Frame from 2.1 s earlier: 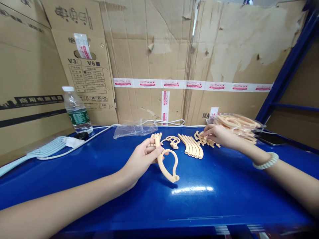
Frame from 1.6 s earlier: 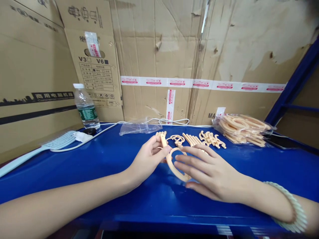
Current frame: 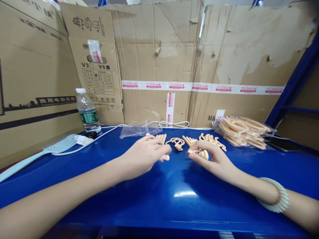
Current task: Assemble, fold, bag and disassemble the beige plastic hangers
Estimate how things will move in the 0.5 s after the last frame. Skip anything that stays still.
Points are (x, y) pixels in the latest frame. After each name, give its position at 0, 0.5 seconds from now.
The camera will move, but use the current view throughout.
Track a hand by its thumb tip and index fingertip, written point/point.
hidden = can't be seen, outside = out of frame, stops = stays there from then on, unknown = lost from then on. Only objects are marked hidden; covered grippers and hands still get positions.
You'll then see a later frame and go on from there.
beige plastic hanger arm: (161, 157) (152, 143)
beige plastic hanger hook: (192, 152) (178, 141)
left hand: (160, 154)/(166, 156) (145, 149)/(154, 154)
right hand: (189, 155)/(190, 158) (186, 155)/(185, 153)

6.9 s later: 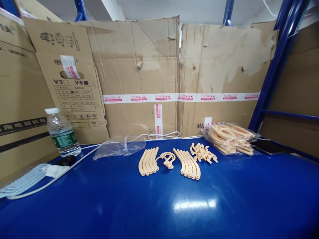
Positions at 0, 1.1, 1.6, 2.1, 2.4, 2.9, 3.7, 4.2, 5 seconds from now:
beige plastic hanger arm: (141, 163) (141, 163) (141, 163) (141, 163) (141, 163) (141, 162) (158, 168) (140, 181) (145, 202)
beige plastic hanger hook: (167, 155) (167, 155) (167, 155) (167, 155) (164, 157) (172, 145) (190, 149) (185, 163) (179, 169)

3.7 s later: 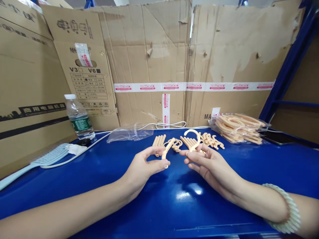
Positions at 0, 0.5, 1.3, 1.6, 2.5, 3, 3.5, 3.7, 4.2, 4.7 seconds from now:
beige plastic hanger arm: (167, 149) (151, 158) (156, 174) (155, 174) (156, 160) (150, 157) (151, 157) (152, 158) (152, 158) (156, 162)
beige plastic hanger hook: (197, 135) (192, 147) (186, 152) (187, 153) (182, 148) (172, 144) (172, 145) (171, 145) (170, 151) (165, 163)
beige plastic hanger arm: (185, 142) (185, 142) (185, 142) (185, 142) (185, 142) (185, 142) (189, 142) (190, 140) (184, 138) (188, 154)
left hand: (171, 162)/(166, 149) (175, 170)/(166, 166) (180, 181)/(172, 183) (181, 182)/(172, 184) (179, 176)/(175, 169) (173, 164)/(171, 162) (176, 168)/(171, 165) (175, 169)/(172, 165) (178, 175)/(174, 169) (179, 181)/(174, 174)
right hand: (188, 154)/(195, 153) (183, 169)/(182, 166) (180, 174)/(182, 173) (178, 175)/(182, 173) (183, 157)/(181, 161) (190, 156)/(187, 157) (193, 139)/(192, 139) (197, 137)/(196, 137) (189, 158)/(187, 143) (182, 175)/(181, 164)

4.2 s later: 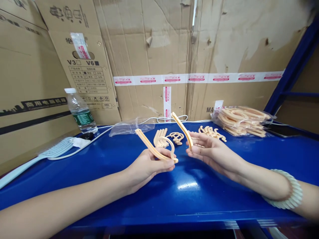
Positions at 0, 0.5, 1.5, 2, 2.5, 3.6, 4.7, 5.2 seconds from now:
beige plastic hanger arm: (154, 150) (158, 154) (150, 148) (164, 159) (164, 162) (164, 150) (167, 148) (167, 148)
beige plastic hanger hook: (171, 143) (166, 155) (170, 137) (187, 143) (187, 146) (182, 138) (178, 135) (178, 135)
beige plastic hanger arm: (185, 130) (190, 145) (192, 155) (199, 160) (199, 161) (196, 150) (195, 147) (195, 147)
beige plastic hanger hook: hidden hidden hidden hidden hidden hidden (172, 124) (168, 118)
left hand: (179, 165)/(175, 160) (179, 171)/(175, 164) (172, 156)/(164, 156) (155, 155)/(154, 153) (156, 162)/(153, 164) (155, 149)/(156, 151) (153, 138)/(157, 139) (154, 136)/(156, 139)
right hand: (191, 148)/(189, 134) (183, 165)/(182, 155) (196, 160)/(194, 153) (210, 162)/(207, 158) (211, 160)/(210, 161) (206, 149)/(207, 150) (174, 129)/(170, 129) (172, 120)/(173, 119)

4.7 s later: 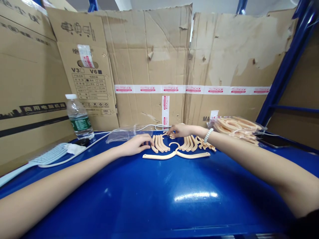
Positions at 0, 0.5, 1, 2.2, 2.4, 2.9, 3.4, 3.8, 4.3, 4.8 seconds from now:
beige plastic hanger arm: (153, 144) (152, 145) (151, 142) (154, 164) (156, 167) (157, 163) (153, 159) (151, 157) stops
beige plastic hanger hook: (169, 132) (166, 126) (180, 126) (182, 145) (183, 145) (186, 147) (172, 147) (170, 146) (169, 146) (166, 147)
beige plastic hanger arm: (185, 143) (185, 143) (185, 143) (185, 143) (185, 143) (185, 143) (185, 143) (183, 144) (189, 136) (185, 132)
left hand: (151, 145)/(154, 147) (151, 144)/(154, 147) (156, 138)/(156, 139) (166, 167)/(160, 165) (167, 170)/(162, 169) (167, 165)/(160, 161) (172, 170)/(162, 158) (171, 168)/(161, 157) stops
right hand: (172, 137)/(167, 137) (170, 128)/(170, 127) (179, 126)/(184, 128) (178, 163)/(178, 163) (178, 163)/(180, 165) (177, 166)/(180, 165) (176, 148)/(173, 155) (179, 148)/(179, 148) (184, 135)/(185, 136) (194, 130)/(194, 130)

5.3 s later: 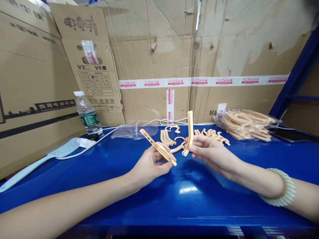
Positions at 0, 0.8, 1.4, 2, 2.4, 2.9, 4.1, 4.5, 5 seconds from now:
beige plastic hanger arm: (158, 148) (161, 152) (151, 144) (169, 153) (168, 157) (168, 154) stops
beige plastic hanger hook: (166, 148) (173, 152) (167, 133) (187, 136) (186, 140) stops
beige plastic hanger arm: (190, 135) (189, 146) (192, 145) (202, 154) (203, 156) (202, 154) stops
left hand: (177, 166)/(169, 153) (178, 169)/(172, 157) (171, 152)/(161, 150) (157, 150)/(154, 148) (158, 156)/(159, 149) (161, 153)/(164, 151) (156, 153)/(161, 148) stops
right hand: (187, 147)/(185, 142) (182, 165)/(184, 157) (195, 148)/(195, 141) (214, 152)/(215, 151) (211, 154)/(209, 148) (210, 154)/(211, 153) (228, 152)/(220, 148) (227, 155)/(220, 151) (227, 154)/(221, 152)

